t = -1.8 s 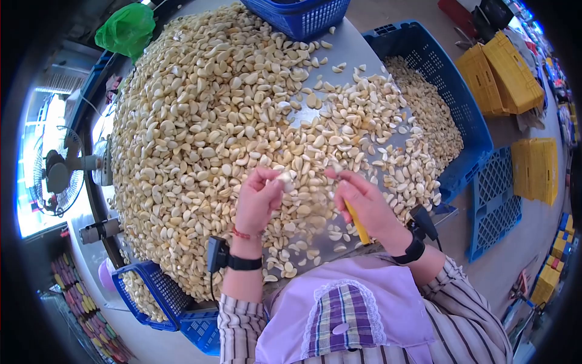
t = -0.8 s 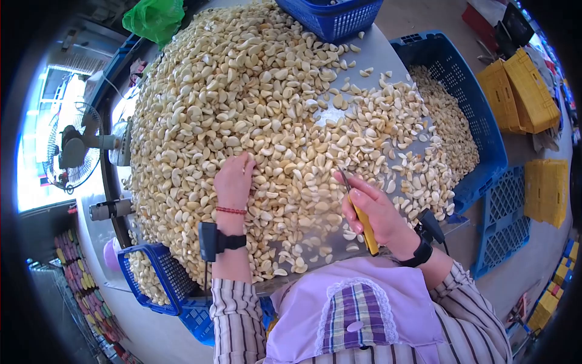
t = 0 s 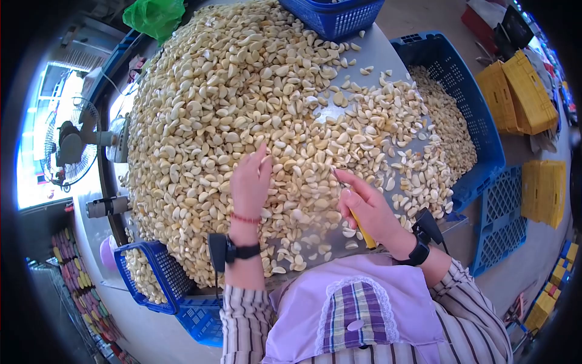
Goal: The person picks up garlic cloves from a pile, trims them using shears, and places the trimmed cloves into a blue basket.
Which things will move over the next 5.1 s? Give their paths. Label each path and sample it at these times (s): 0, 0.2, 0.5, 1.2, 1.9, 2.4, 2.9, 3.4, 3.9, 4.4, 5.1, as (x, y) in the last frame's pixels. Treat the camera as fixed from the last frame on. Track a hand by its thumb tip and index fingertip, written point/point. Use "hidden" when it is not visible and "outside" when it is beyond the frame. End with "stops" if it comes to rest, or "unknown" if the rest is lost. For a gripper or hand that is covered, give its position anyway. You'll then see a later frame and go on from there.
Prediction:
yellow utility knife: (354, 212) (357, 213) (353, 213) (340, 218) (334, 218) (323, 233) (343, 230) (324, 239) (324, 224) (341, 224) (342, 206)
garlic clove: hidden hidden (260, 162) (307, 234) hidden hidden hidden hidden hidden hidden hidden
garlic clove: hidden hidden hidden hidden (243, 196) (296, 217) (283, 212) (277, 237) hidden hidden hidden
left hand: (270, 162)/(266, 155) (261, 150)/(256, 140) (261, 169)/(261, 163) (298, 233)/(306, 233) (240, 203)/(245, 194) (296, 227)/(294, 209) (278, 224)/(285, 203) (296, 244)/(289, 225) (200, 186)/(200, 184) (211, 194)/(214, 192) (219, 218)/(225, 220)
right hand: (343, 194)/(335, 176) (347, 195)/(337, 177) (344, 195)/(335, 179) (330, 216)/(316, 193) (324, 225)/(314, 194) (308, 246)/(300, 203) (329, 217)/(312, 192) (310, 246)/(293, 219) (320, 229)/(304, 205) (330, 219)/(317, 195) (332, 211)/(323, 183)

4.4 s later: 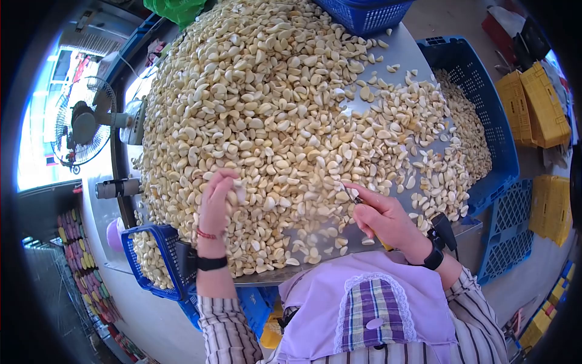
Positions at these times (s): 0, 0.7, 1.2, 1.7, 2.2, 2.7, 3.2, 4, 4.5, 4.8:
yellow utility knife: (366, 217) (369, 198) (416, 186) (427, 192) (427, 195) (385, 224) (377, 230) (361, 213) (344, 247) (348, 222)
garlic clove: hidden hidden hidden hidden (384, 201) (348, 210) (343, 217) hidden hidden hidden
garlic clove: hidden hidden hidden hidden hidden hidden hidden (270, 200) (304, 260) hidden
left hand: (232, 179)/(235, 177) (240, 204)/(246, 205) (131, 237)/(120, 233) (370, 221)/(375, 214) (379, 210)/(384, 201) (344, 218)/(352, 195) (341, 217)/(345, 203) (272, 210)/(267, 203) (291, 259)/(307, 258) (241, 212)/(240, 204)
right hand: (356, 211)/(343, 186) (360, 203)/(351, 174) (420, 162)/(404, 148) (431, 167)/(417, 151) (427, 176)/(417, 157) (370, 232)/(365, 195) (360, 237)/(357, 194) (351, 218)/(344, 186) (332, 252)/(315, 230) (341, 225)/(331, 204)

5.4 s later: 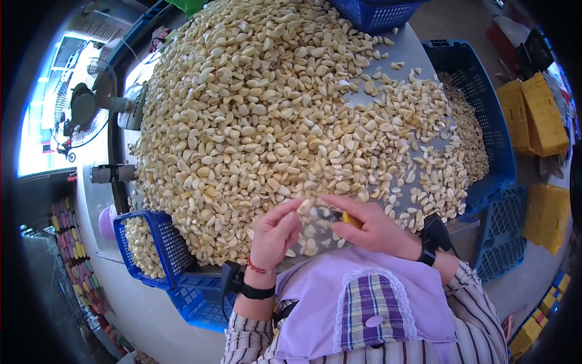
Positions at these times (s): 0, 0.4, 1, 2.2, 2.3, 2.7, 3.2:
yellow utility knife: (351, 219) (351, 225) (355, 209) (432, 161) (442, 155) (466, 153) (472, 181)
garlic clove: (305, 207) (315, 217) hidden hidden hidden hidden hidden
left hand: (293, 216)/(300, 204) (309, 228)/(310, 218) (243, 170)/(237, 166) (258, 204)/(251, 178) (268, 198)/(266, 175) (362, 168)/(367, 158) (397, 162)/(394, 164)
right hand: (336, 229)/(326, 196) (336, 230)/(324, 196) (346, 214)/(335, 188) (412, 158)/(410, 134) (431, 150)/(435, 127) (454, 134)/(464, 121) (483, 147)/(470, 140)

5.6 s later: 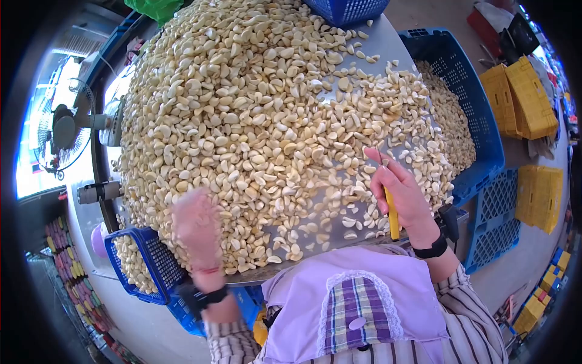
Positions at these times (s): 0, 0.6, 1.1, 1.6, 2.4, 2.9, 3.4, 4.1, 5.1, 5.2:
yellow utility knife: (389, 196) (364, 203) (373, 200) (356, 217) (389, 198) (380, 187) (364, 197) (396, 190) stops
garlic clove: hidden hidden hidden hidden hidden (315, 148) (337, 175) hidden hidden hidden
left hand: (208, 206)/(198, 195) (302, 210)/(300, 201) (298, 188)/(301, 181) (317, 207)/(316, 203) (311, 128)/(306, 131) (306, 152)/(312, 145) (329, 181)/(329, 175) (331, 162)/(331, 160) (338, 144)/(339, 135) (344, 151)/(344, 143)
right hand: (381, 169)/(368, 154) (348, 202)/(341, 179) (357, 200)/(351, 174) (339, 217)/(330, 181) (383, 169)/(372, 151) (370, 179)/(365, 156) (348, 202)/(348, 163) (392, 162)/(379, 145) (399, 163)/(387, 148) (398, 163)/(386, 147)

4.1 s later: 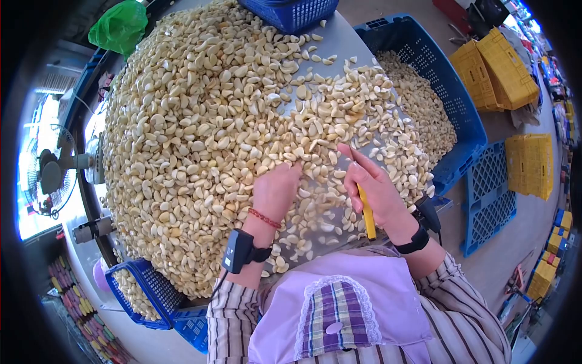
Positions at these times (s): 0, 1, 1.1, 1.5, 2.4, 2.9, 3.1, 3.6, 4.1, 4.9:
yellow utility knife: (362, 195) (369, 195) (367, 194) (362, 197) (390, 179) (392, 172) (402, 166) (431, 175) (425, 145) (388, 162)
left hand: (296, 175)/(296, 173) (300, 155)/(300, 146) (309, 161)/(307, 152) (292, 175)/(289, 174) (286, 186)/(281, 179) (334, 222)/(342, 210) (319, 229)/(331, 218) (233, 193)/(234, 178) (340, 172)/(349, 162) (296, 101)/(304, 98)
right hand: (353, 167)/(340, 151) (361, 166)/(350, 152) (360, 167)/(348, 152) (348, 181)/(341, 162) (386, 148)/(373, 132) (401, 136)/(380, 124) (380, 164)/(377, 139) (405, 177)/(393, 160) (410, 132)/(416, 109) (378, 133)/(369, 121)

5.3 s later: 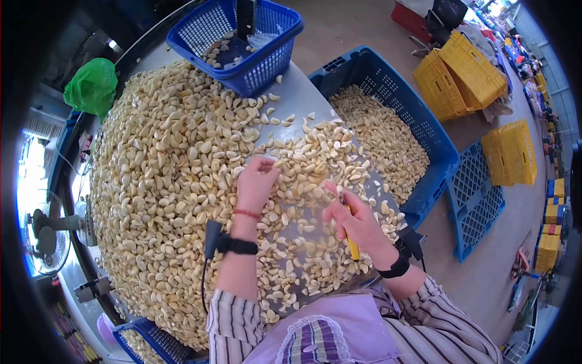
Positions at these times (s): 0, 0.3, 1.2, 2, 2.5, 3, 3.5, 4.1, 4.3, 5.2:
yellow utility knife: (348, 226) (328, 225) (362, 213) (362, 217) (337, 224) (361, 225) (363, 229) (380, 212) (379, 210) (388, 216)
garlic clove: (277, 164) (306, 218) hidden hidden hidden hidden hidden hidden hidden hidden
left hand: (276, 170)/(272, 164) (298, 216)/(290, 215) (294, 230)/(289, 232) (296, 163)/(294, 156) (309, 216)/(310, 214) (292, 204)/(297, 200) (263, 199)/(268, 202) (335, 242)/(341, 237) (318, 194)/(319, 191) (325, 160)/(323, 158)
right hand: (334, 206)/(328, 187) (312, 229)/(304, 196) (355, 188)/(342, 176) (357, 189)/(343, 179) (322, 225)/(321, 187) (354, 202)/(344, 184) (357, 204)/(348, 185) (377, 184)/(367, 170) (379, 181)/(368, 168) (390, 188)/(378, 176)

